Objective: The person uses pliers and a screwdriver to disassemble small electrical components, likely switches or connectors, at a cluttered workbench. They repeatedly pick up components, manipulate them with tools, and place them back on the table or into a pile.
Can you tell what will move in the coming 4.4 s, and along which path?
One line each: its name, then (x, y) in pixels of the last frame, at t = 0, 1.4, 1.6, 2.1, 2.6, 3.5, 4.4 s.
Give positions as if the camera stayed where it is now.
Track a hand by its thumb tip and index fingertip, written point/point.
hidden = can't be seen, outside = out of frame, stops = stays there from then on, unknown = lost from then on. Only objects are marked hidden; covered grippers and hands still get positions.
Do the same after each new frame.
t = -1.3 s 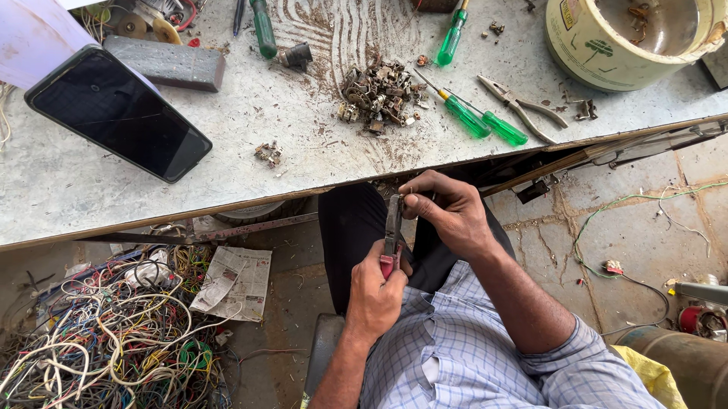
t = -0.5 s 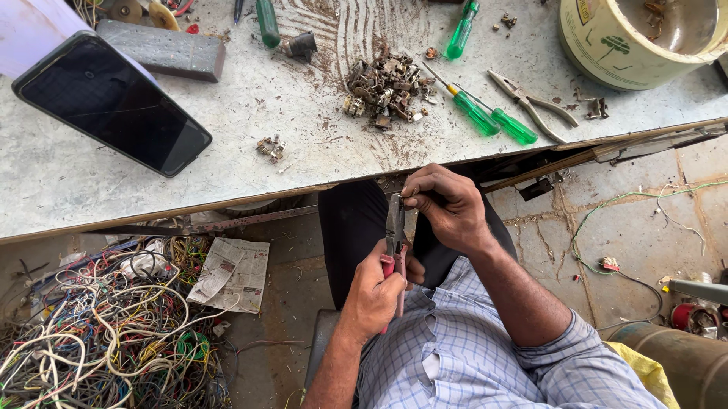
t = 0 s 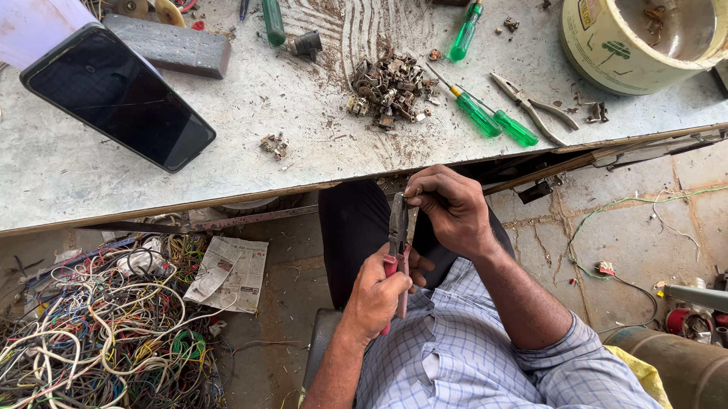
red-handled combination pliers: (397, 241) (398, 244) (397, 247) (404, 240) (402, 240) (376, 231) (369, 232)
metal needle-nose pliers: (530, 106) (530, 106) (530, 106) (530, 106) (530, 106) (530, 106) (603, 137)
small metal terminal with bent wire: (404, 194) (400, 197) (399, 197) (411, 187) (411, 188) (373, 183) (369, 182)
left hand: (406, 279)/(419, 262) (408, 278)/(409, 272) (413, 281)/(416, 264) (415, 287)/(423, 238) (407, 281)/(418, 247) (415, 256)/(399, 262) (402, 243)/(382, 249)
right hand: (411, 196)/(411, 192) (416, 211)/(414, 196) (409, 205)/(409, 197) (422, 194)/(427, 194) (421, 196)/(425, 196) (561, 117)/(567, 105) (611, 167)/(602, 131)

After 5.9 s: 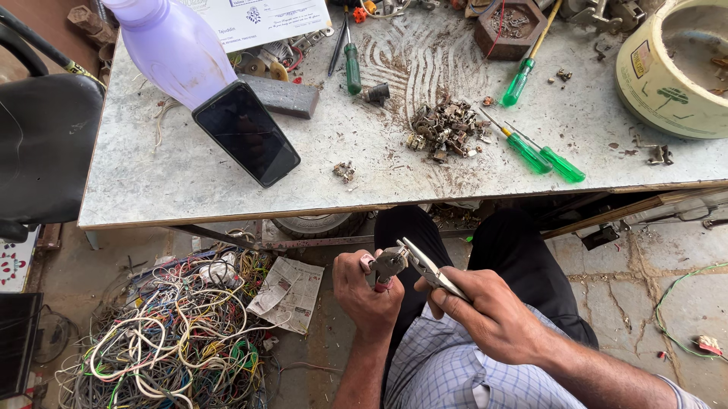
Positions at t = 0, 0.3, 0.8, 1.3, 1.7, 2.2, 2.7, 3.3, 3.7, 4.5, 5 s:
red-handled combination pliers: (384, 268) (384, 270) (394, 270) (425, 273) (448, 301) (413, 267) (401, 263) (405, 261) (431, 261) (414, 247) (413, 245)
metal needle-nose pliers: (433, 274) (433, 277) (421, 261) (459, 225) (491, 230) (460, 236) (445, 260) (452, 260) (463, 220) (567, 116) (555, 128)
small metal terminal with bent wire: (402, 250) (401, 252) (383, 240) (416, 224) (467, 244) (410, 227) (416, 241) (422, 236) (427, 215) (414, 205) (419, 204)
left hand: (379, 254)/(373, 263) (379, 254)/(373, 264) (417, 262)/(407, 274) (465, 306)/(444, 303) (458, 351)/(453, 329) (439, 270)/(423, 280) (398, 270)/(392, 263) (400, 262)/(395, 264) (465, 292)/(448, 296) (442, 276)/(427, 280) (434, 265)/(418, 272)
right hand: (436, 292)/(423, 293) (424, 313)/(442, 312) (408, 269)/(421, 267) (472, 202)/(478, 199) (488, 158)/(505, 158) (464, 245)/(454, 223) (449, 283)/(421, 259) (449, 279)/(449, 284) (480, 212)/(479, 206) (554, 127)/(586, 117) (481, 183)/(476, 171)

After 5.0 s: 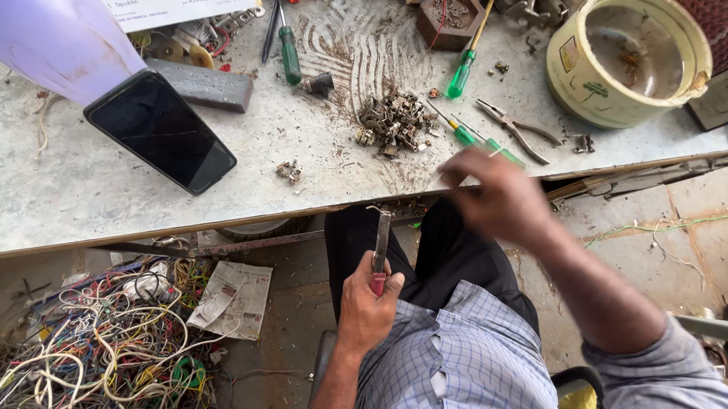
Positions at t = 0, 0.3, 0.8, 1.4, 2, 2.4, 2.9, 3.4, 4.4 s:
red-handled combination pliers: (380, 254) (379, 257) (379, 253) (377, 254) (373, 251) (363, 246) (385, 268) (383, 267) (331, 262)
small metal terminal with bent wire: (383, 211) (387, 214) (383, 212) (379, 211) (372, 206) (358, 201) (385, 216) (381, 215) (372, 261)
left hand: (403, 274)/(387, 282) (406, 270)/(382, 278) (406, 270)/(382, 278) (399, 275)/(383, 279) (400, 273)/(385, 280) (393, 271)/(379, 276) (412, 302)/(403, 300) (411, 299)/(404, 299) (373, 266)/(368, 262)
right hand: (446, 189)/(442, 177) (397, 224)/(399, 216) (393, 218)/(393, 211) (389, 223)/(390, 216) (382, 220)/(384, 211) (392, 200)/(384, 194) (388, 212)/(381, 215) (386, 204)/(380, 211) (377, 257)/(373, 259)

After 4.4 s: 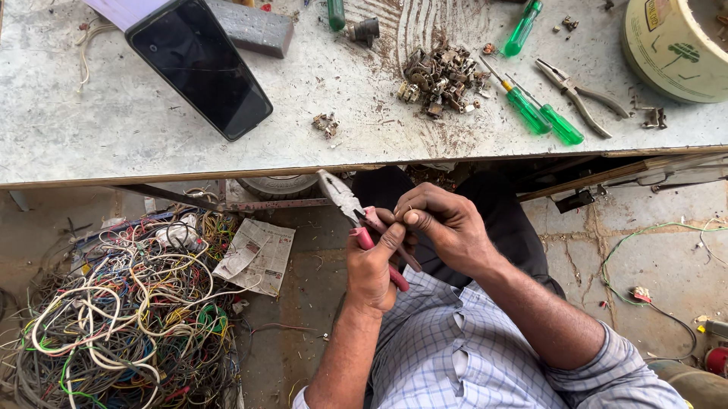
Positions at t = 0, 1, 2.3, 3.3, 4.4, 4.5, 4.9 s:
red-handled combination pliers: (357, 218) (350, 220) (344, 223) (391, 218) (414, 215) (418, 212) (409, 207)
left hand: (401, 226)/(395, 222) (398, 228)/(385, 217) (384, 220)/(383, 214) (421, 245)/(416, 225) (428, 247)/(426, 227) (431, 242)/(431, 224) (422, 239)/(423, 224)
right hand: (407, 217)/(401, 218) (401, 150)/(401, 143) (395, 226)/(395, 214) (670, 151)/(677, 145) (703, 88)/(689, 88) (625, 62)/(617, 53) (597, 19)/(583, 6)

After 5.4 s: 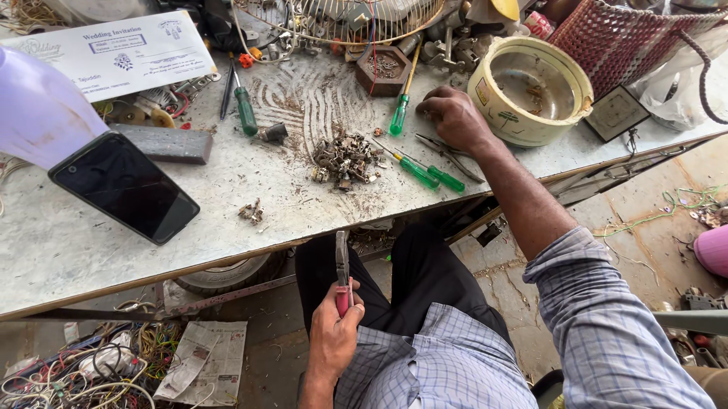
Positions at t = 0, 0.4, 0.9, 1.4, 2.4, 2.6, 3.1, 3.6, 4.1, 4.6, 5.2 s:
red-handled combination pliers: (342, 276) (343, 279) (343, 277) (340, 277) (355, 284) (355, 284) (352, 283) (353, 291) (351, 290) (340, 290) (337, 288)
small metal switch contact: hidden hidden hidden hidden (358, 241) (359, 243) (354, 244) (350, 241) (354, 242) (334, 242) (330, 241)
left hand: (358, 305)/(357, 289) (356, 308)/(358, 292) (356, 308)/(358, 289) (354, 311)/(356, 283) (363, 318)/(367, 296) (365, 318)/(368, 304) (366, 317)/(367, 309) (368, 316)/(377, 310) (366, 317)/(374, 307) (371, 310)/(366, 304) (370, 305)/(360, 309)
right hand: (429, 114)/(417, 110) (421, 111)/(417, 108) (392, 144)/(387, 142) (382, 174)/(377, 169) (364, 245)/(360, 238) (361, 245)/(358, 237) (359, 243)/(354, 237) (360, 252)/(356, 237) (361, 251)/(357, 236) (454, 163)/(458, 144) (457, 155)/(467, 136)

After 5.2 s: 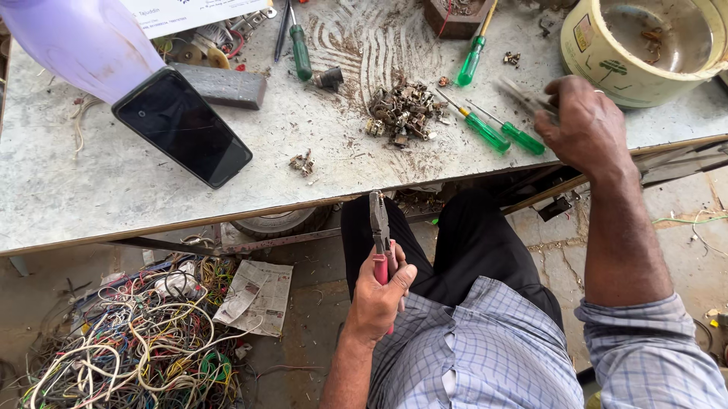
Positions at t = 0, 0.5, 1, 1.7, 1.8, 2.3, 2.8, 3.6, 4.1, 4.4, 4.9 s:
red-handled combination pliers: (381, 244) (387, 240) (393, 245) (389, 249) (390, 251) (381, 249) (377, 252) (361, 266) (358, 267) (354, 270) (354, 273)
metal needle-nose pliers: (535, 105) (454, 206) (433, 190) (434, 208) (429, 216) (417, 236) (423, 245) (432, 266) (436, 265) (430, 266) (425, 275)
small metal switch contact: (379, 195) (392, 191) (399, 199) (394, 204) (397, 205) (393, 214) (394, 222) (392, 250) (386, 253) (380, 254) (375, 264)
left hand: (414, 266)/(403, 269) (416, 265)/(401, 264) (420, 269)/(403, 267) (418, 280)/(411, 272) (418, 274)/(408, 269) (398, 261)/(383, 256) (381, 263)/(368, 250) (350, 257)/(348, 257) (352, 257)/(346, 257) (350, 256)/(342, 257) (350, 259)/(341, 263)
right hand: (537, 112)/(553, 89) (429, 226)/(431, 219) (404, 204)/(409, 201) (418, 218)/(409, 199) (417, 230)/(412, 206) (417, 262)/(404, 248) (422, 269)/(409, 268) (436, 292)/(437, 302) (435, 297)/(445, 292) (433, 298)/(441, 293) (424, 319)/(419, 311)

